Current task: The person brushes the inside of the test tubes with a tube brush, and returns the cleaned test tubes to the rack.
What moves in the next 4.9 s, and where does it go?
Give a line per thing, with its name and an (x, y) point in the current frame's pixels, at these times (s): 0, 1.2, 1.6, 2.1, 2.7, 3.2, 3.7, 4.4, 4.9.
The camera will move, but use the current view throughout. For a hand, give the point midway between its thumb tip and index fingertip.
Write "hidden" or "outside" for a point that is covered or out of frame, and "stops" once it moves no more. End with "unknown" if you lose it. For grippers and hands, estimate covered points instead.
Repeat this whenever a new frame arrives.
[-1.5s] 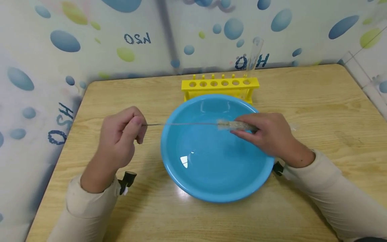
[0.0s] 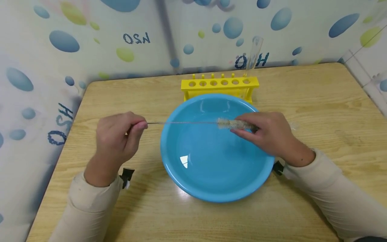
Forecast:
wire test tube brush: (197, 122) (183, 123) (179, 124) (175, 122) (150, 119) (154, 111) (153, 103) (189, 135) (205, 142)
left hand: (141, 126) (111, 120) (107, 120) (100, 119) (67, 115) (72, 110) (77, 105) (145, 118) (165, 126)

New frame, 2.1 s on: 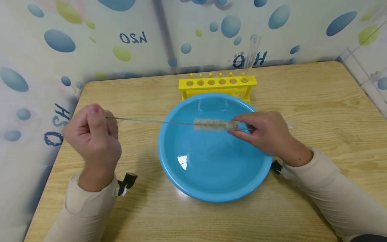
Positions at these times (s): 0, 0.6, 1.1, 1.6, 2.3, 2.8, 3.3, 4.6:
wire test tube brush: (172, 122) (147, 119) (150, 111) (149, 103) (187, 135) (202, 141) (202, 142) (201, 145)
clear glass test tube: (260, 126) (260, 125) (260, 125) (260, 125) (260, 125) (260, 125) (264, 116) (225, 51)
left hand: (95, 119) (61, 116) (66, 111) (71, 106) (142, 118) (162, 126) (164, 129) (164, 130)
right hand: (228, 129) (228, 128) (229, 128) (229, 128) (228, 128) (229, 128) (238, 117) (214, 44)

